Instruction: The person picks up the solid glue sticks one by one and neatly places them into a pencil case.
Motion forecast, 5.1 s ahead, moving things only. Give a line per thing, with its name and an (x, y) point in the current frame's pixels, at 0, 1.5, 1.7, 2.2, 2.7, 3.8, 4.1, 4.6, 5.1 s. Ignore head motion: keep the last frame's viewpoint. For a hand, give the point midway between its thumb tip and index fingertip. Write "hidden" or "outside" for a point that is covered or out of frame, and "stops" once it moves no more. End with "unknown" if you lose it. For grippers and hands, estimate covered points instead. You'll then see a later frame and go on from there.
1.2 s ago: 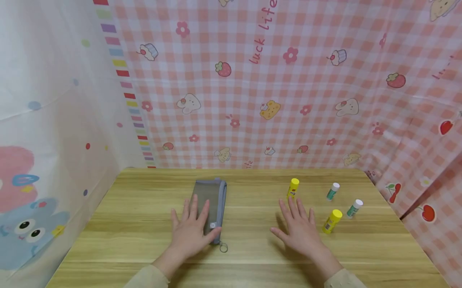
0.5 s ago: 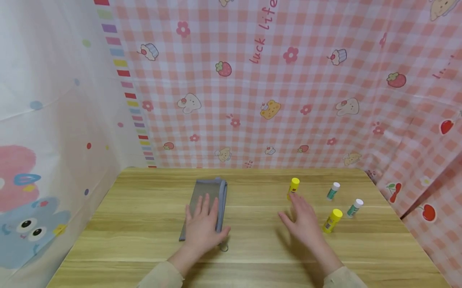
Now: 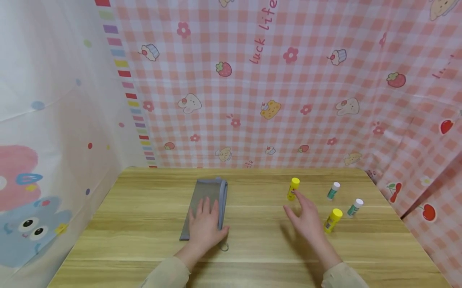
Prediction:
yellow glue stick: (293, 189) (293, 189) (293, 189) (293, 189) (293, 188) (288, 188) (282, 189) (269, 193) (256, 198)
right hand: (287, 195) (293, 187) (293, 186) (292, 184) (291, 183) (287, 181) (282, 182) (270, 186) (256, 189)

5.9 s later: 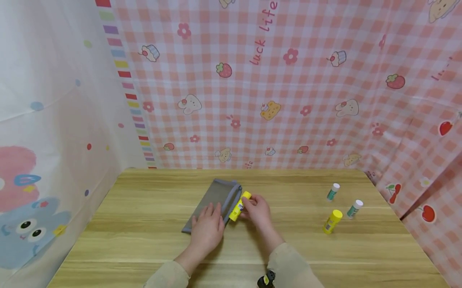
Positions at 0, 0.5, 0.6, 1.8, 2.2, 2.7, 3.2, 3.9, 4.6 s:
yellow glue stick: (240, 206) (234, 207) (233, 207) (231, 208) (229, 209) (212, 198) stops
right hand: (243, 195) (237, 197) (237, 197) (233, 199) (233, 199) (232, 199) (236, 198) (251, 199) (270, 202)

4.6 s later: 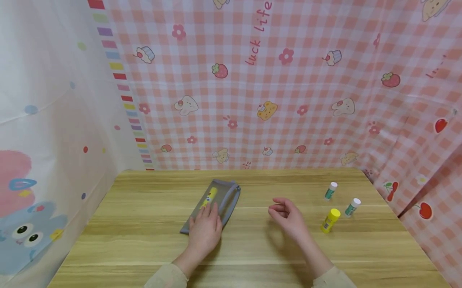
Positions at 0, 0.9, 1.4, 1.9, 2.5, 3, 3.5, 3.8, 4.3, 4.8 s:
right hand: (268, 202) (306, 200) (325, 199) (332, 198) (332, 204) (329, 208) (326, 210) (324, 211) (322, 213) (318, 213)

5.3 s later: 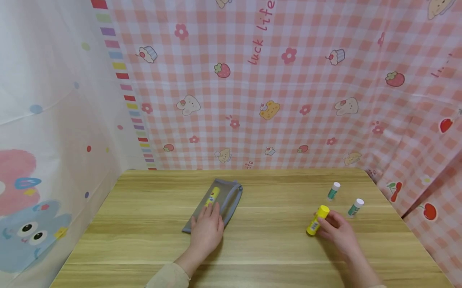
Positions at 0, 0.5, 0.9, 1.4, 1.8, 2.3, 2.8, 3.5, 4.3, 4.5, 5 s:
yellow glue stick: (318, 221) (306, 220) (297, 220) (283, 218) (274, 217) (266, 217) (258, 217) (246, 211) (237, 206) stops
right hand: (313, 211) (303, 211) (294, 210) (281, 208) (272, 207) (265, 207) (256, 207) (245, 202) (237, 198) stops

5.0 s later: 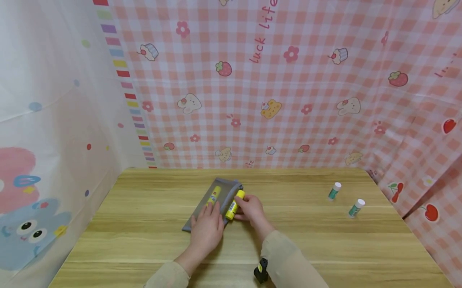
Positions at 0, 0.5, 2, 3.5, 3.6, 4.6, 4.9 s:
yellow glue stick: (235, 205) (233, 205) (221, 198) stops
right hand: (235, 196) (234, 197) (240, 200) (269, 201) (270, 201) (301, 202) (309, 201)

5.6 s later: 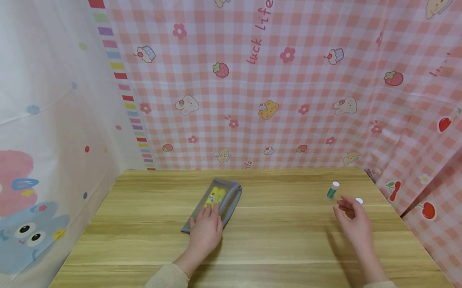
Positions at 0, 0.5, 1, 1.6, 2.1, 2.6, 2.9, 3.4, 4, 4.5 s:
green glue stick with white cap: (358, 202) (358, 202) (358, 202) (358, 202) (358, 202) (354, 207) (354, 207) (354, 207) (345, 207) (334, 206)
right hand: (331, 200) (353, 196) (362, 198) (359, 199) (352, 198) (348, 198) (348, 199) (347, 200) (340, 200) (329, 198)

